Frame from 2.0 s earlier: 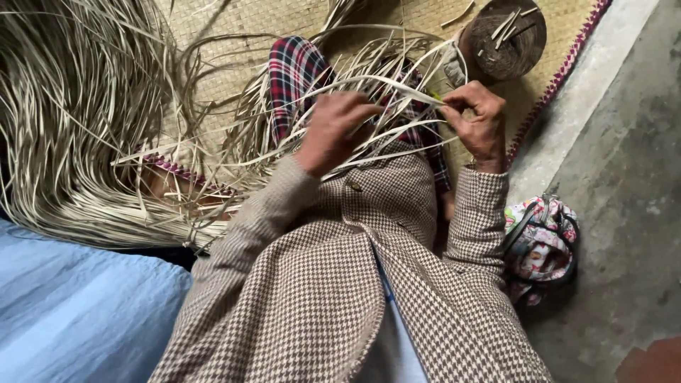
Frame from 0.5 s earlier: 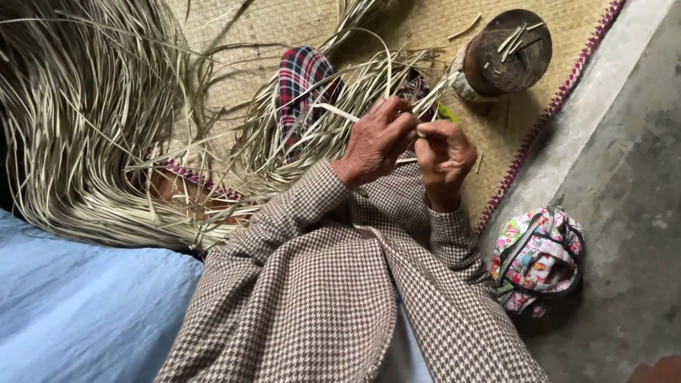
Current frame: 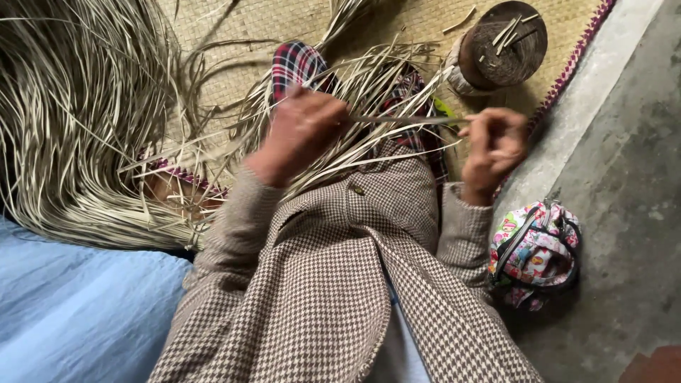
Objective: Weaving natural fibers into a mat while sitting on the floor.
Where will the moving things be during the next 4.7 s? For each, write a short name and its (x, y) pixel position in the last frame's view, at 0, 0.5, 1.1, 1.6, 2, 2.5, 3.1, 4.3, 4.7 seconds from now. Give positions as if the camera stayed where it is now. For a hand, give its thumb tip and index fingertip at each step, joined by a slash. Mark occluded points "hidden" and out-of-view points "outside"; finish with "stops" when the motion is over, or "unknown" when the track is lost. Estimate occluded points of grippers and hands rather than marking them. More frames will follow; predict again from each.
small bundle of pale palm strips: (388, 120) (352, 116) (404, 109) (416, 111) (417, 111) (419, 115) (432, 118) (433, 150) (412, 163)
left hand: (350, 117)/(342, 120) (208, 178)/(192, 150) (394, 120)/(395, 85) (399, 119)/(399, 112) (404, 124)/(402, 111) (407, 128)/(406, 108) (430, 148)/(427, 103) (423, 162)/(430, 141) (403, 149)/(395, 128)
right hand: (472, 113)/(482, 110) (434, 80)/(438, 56) (452, 96)/(452, 83) (467, 72)/(471, 61) (466, 69)/(446, 68) (453, 74)/(456, 65) (469, 81)/(469, 68) (462, 131)/(453, 131) (467, 130)/(454, 149)

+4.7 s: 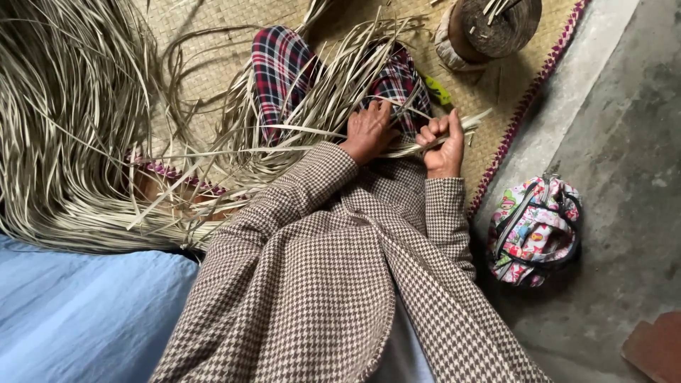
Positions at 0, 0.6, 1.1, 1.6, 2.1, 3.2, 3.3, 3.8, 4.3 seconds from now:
small bundle of pale palm strips: (404, 149) (402, 153) (390, 151) (373, 162) (355, 172) (358, 156) (361, 152) (382, 147) (374, 150)
loose bunch of thin dried palm fibers: (332, 90) (332, 90) (332, 90) (332, 90) (332, 90) (327, 90) (332, 86) (347, 87) (354, 88)
left hand: (395, 134)/(385, 113) (401, 140)/(398, 130) (383, 146)/(380, 133) (362, 170)/(364, 153) (340, 193)/(343, 178) (307, 96)/(277, 80) (324, 107)/(294, 85) (349, 161)/(319, 101) (348, 161)/(331, 113)
right hand: (459, 110)/(447, 131) (456, 111)/(442, 97) (453, 113)/(447, 106) (476, 109)/(462, 136) (475, 108)/(465, 131) (464, 114)/(458, 126) (465, 113)/(459, 123) (466, 107)/(481, 107) (420, 60)/(416, 58)

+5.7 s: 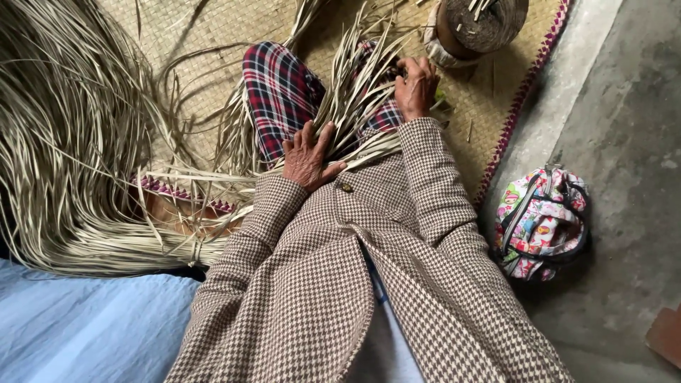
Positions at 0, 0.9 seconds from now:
right hand: (400, 76)/(399, 67) (384, 62)/(389, 59)

